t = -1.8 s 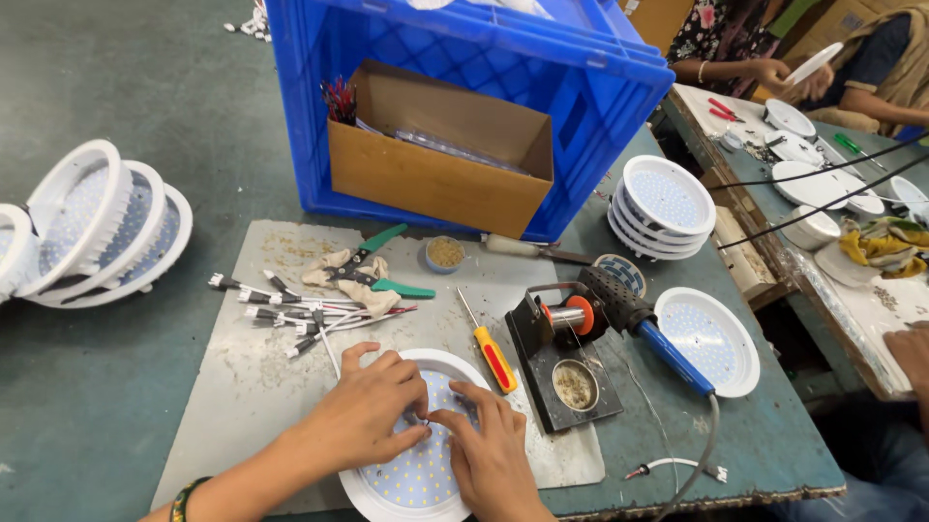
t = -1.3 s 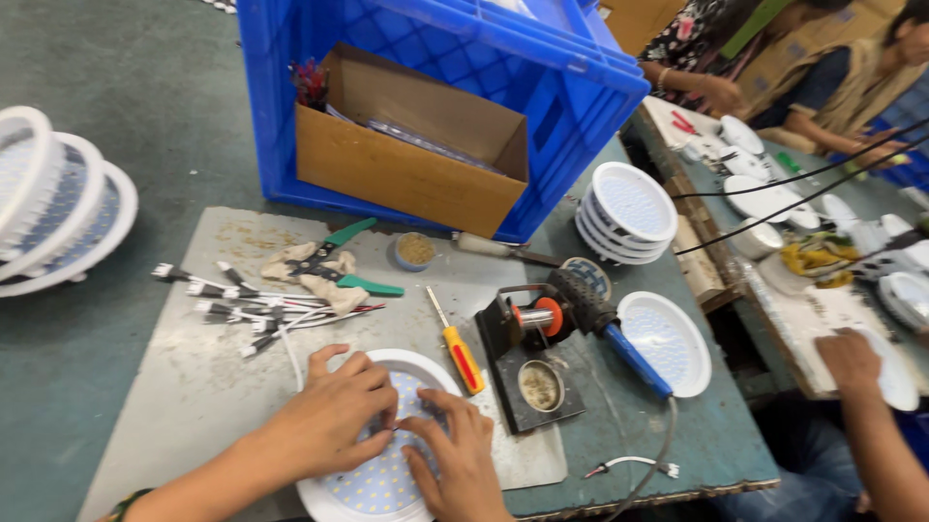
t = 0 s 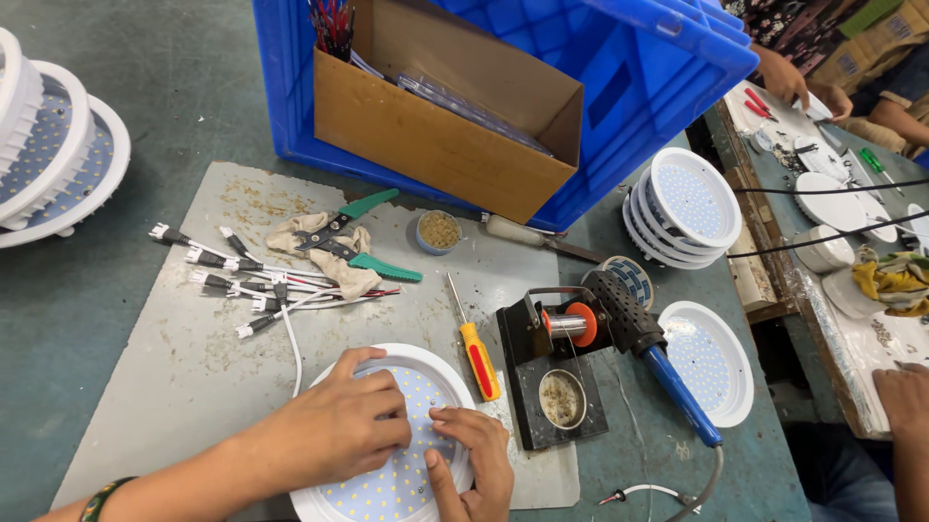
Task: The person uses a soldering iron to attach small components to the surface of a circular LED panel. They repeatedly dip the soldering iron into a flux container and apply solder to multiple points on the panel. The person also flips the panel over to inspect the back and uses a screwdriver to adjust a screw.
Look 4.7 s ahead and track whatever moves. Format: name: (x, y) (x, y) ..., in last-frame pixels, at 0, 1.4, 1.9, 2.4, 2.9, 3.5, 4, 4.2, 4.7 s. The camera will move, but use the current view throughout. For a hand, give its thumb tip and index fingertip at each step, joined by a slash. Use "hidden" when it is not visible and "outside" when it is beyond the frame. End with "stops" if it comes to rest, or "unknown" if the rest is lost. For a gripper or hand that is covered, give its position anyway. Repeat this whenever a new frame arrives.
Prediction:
round white LED panel with wire lead: (383, 442) (389, 452) (384, 452) (386, 464) (384, 467) (387, 460) (389, 453) (386, 449) (380, 455)
blue-handled soldering iron: (656, 360) (668, 374) outside outside outside outside outside outside outside
right hand: (426, 451)/(438, 426) (666, 368)/(678, 365) outside outside outside outside outside outside outside

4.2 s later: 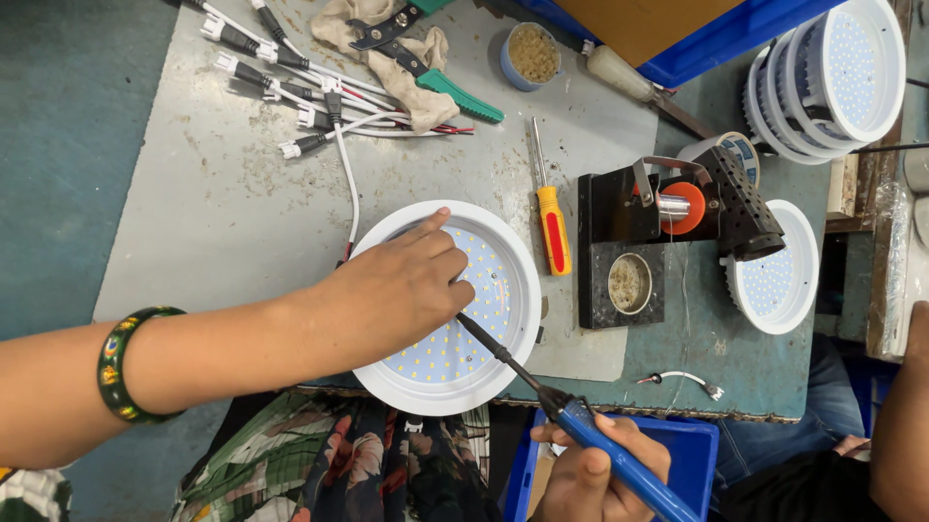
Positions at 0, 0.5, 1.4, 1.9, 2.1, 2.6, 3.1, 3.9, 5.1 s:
blue-handled soldering iron: (572, 418) (583, 422) (571, 418) (573, 420) (589, 426) (589, 436) (591, 434) (573, 425) (566, 422)
left hand: (434, 302)/(445, 297) (443, 313)/(434, 301) (436, 311)/(434, 305) (434, 310)/(428, 310) (436, 318)/(438, 307) (429, 320)/(429, 311) (432, 318)/(426, 307) (436, 313)/(428, 303) (433, 315)/(420, 308)
right hand: (599, 458)/(612, 424) (614, 456)/(620, 429) (601, 453)/(612, 422) (602, 453)/(614, 422) (624, 456)/(633, 432) (622, 469)/(628, 443) (626, 474)/(634, 442) (608, 458)/(615, 427) (596, 458)/(609, 429)

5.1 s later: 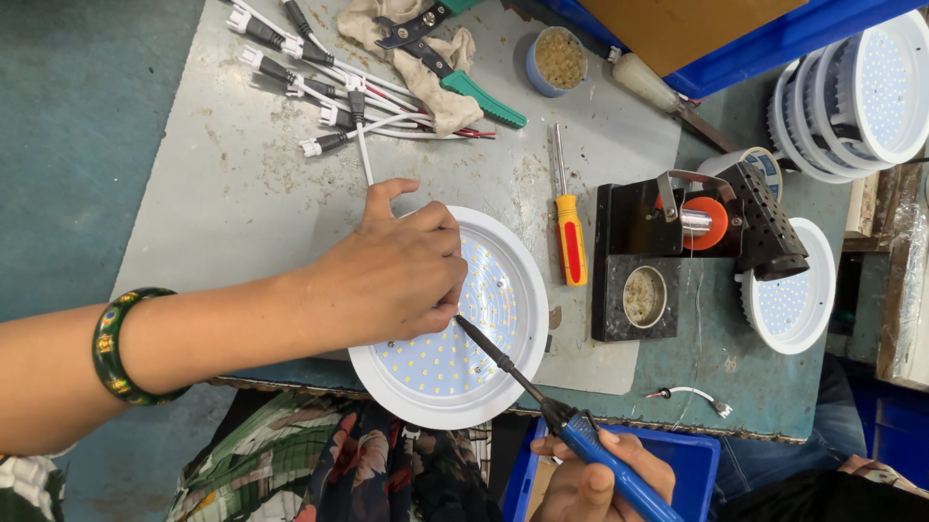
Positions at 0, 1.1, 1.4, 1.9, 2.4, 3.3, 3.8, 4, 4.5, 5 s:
round white LED panel with wire lead: (449, 318) (448, 317) (448, 317) (449, 315) (448, 318) (448, 291) (425, 275) (426, 280) stops
blue-handled soldering iron: (573, 429) (573, 429) (571, 429) (603, 469) (657, 415) (674, 445) (675, 444) (667, 433) (656, 431) (655, 435)
left hand: (444, 313)/(431, 305) (446, 313)/(435, 299) (445, 314)/(435, 300) (442, 318)/(434, 302) (449, 317)/(445, 292) (363, 372)/(385, 370) (399, 233)/(402, 216) (412, 298)/(422, 278) (413, 306)/(423, 290) (416, 315)/(426, 288)
right hand: (604, 469)/(617, 439) (603, 468)/(616, 439) (602, 468)/(615, 441) (653, 475)/(597, 468) (692, 446)/(663, 421) (704, 468)/(677, 448) (708, 468)/(679, 443) (699, 459)/(674, 434) (689, 456)/(662, 432) (690, 462)/(664, 434)

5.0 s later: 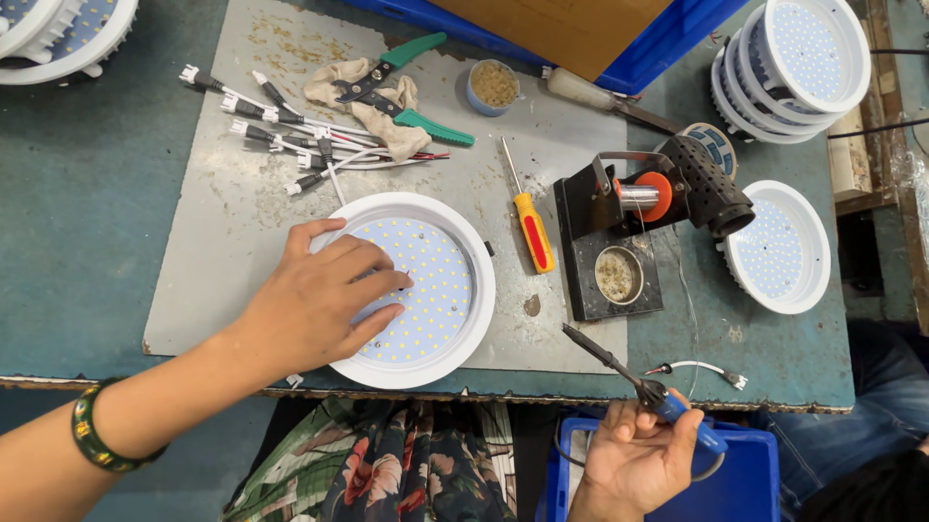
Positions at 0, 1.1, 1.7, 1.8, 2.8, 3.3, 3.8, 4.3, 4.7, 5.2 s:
round white LED panel with wire lead: (401, 290) (464, 298) (469, 308) (467, 306) (374, 283) (444, 296) (434, 300) stops
blue-handled soldering iron: (665, 403) (671, 413) (673, 411) (674, 412) (644, 391) (662, 404) (656, 403) (649, 404) (647, 409) (585, 388)
left hand: (396, 313)/(401, 290) (462, 295)/(455, 284) (471, 307)/(466, 294) (468, 308)/(463, 295) (316, 347)/(362, 309) (432, 305)/(431, 291) (435, 307)/(437, 295) (432, 305)/(432, 290) stops
right hand: (706, 423)/(672, 400) (710, 429)/(679, 408) (715, 432)/(683, 410) (715, 431)/(682, 409) (685, 409)/(661, 388) (702, 426)/(675, 398) (698, 424)/(670, 396) (693, 430)/(663, 403) (696, 438)/(669, 406) (615, 417)/(622, 396)

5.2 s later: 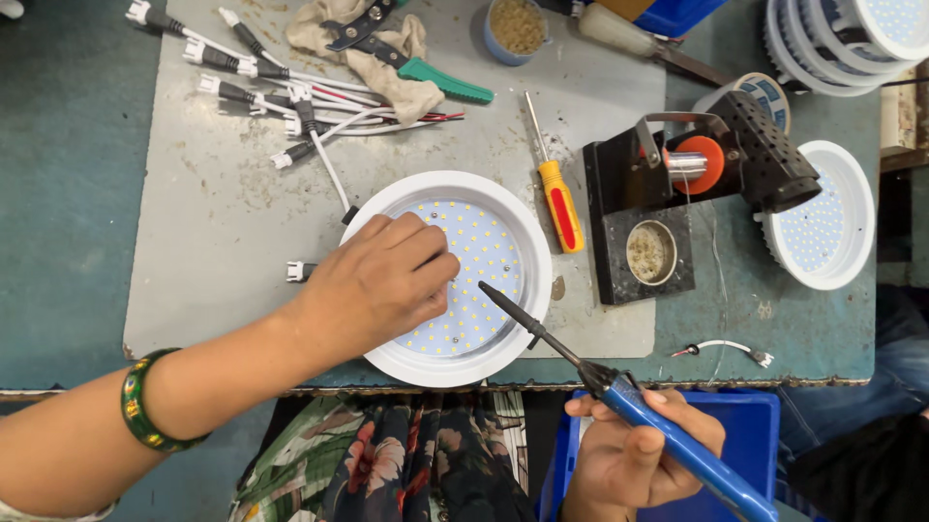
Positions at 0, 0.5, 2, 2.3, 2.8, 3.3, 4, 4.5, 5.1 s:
blue-handled soldering iron: (617, 393) (574, 370) (558, 362) (571, 345) (562, 349) (602, 356) (580, 343) (564, 350) (617, 357)
right hand: (655, 432)/(657, 401) (608, 413)/(625, 381) (595, 410)/(623, 377) (629, 380)/(633, 354) (617, 388)/(630, 362) (668, 392)/(659, 366) (636, 376)/(638, 348) (620, 386)/(629, 359) (685, 395)/(664, 366)

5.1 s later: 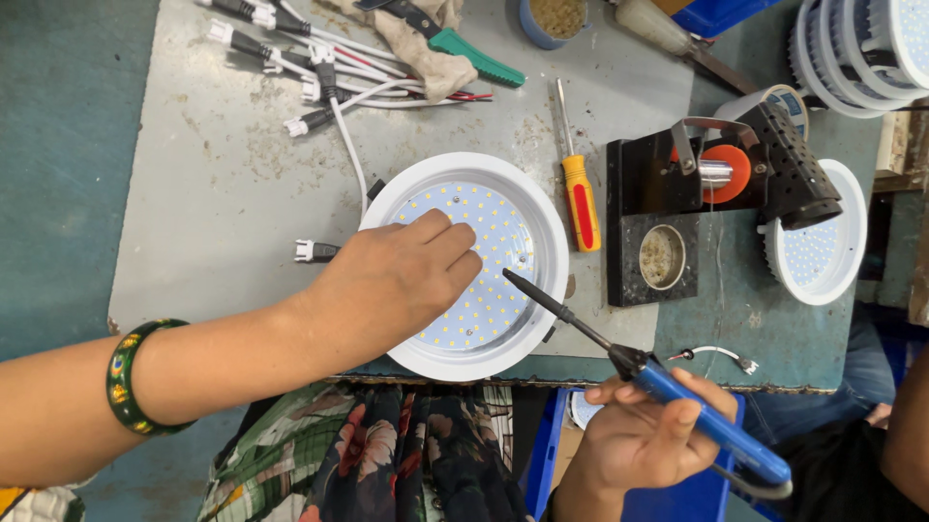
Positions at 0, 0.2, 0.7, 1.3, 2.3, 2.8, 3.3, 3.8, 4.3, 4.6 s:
round white LED panel with wire lead: (462, 265) (466, 270) (522, 284) (527, 294) (446, 292) outside hidden hidden hidden hidden
blue-handled soldering iron: (649, 377) (707, 369) outside outside (862, 266) stops
white cable with black connector: (351, 149) (351, 149) (351, 149) (351, 149) (351, 149) (351, 149) (351, 149) (351, 149) (190, 49) (380, 9)
left hand: (440, 288)/(451, 276) (433, 288)/(447, 276) (432, 270)/(469, 252) (453, 269)/(471, 260) (398, 173)/(389, 143) unknown
right hand: (700, 412)/(675, 378) (740, 392)/(711, 364) (903, 381)/(902, 353) (913, 425)/(905, 397) (642, 324)/(665, 307) (560, 291)/(592, 270) (563, 309)/(592, 288) (540, 322)/(554, 300) (143, 61)/(130, 45) (380, 57)/(398, 16)

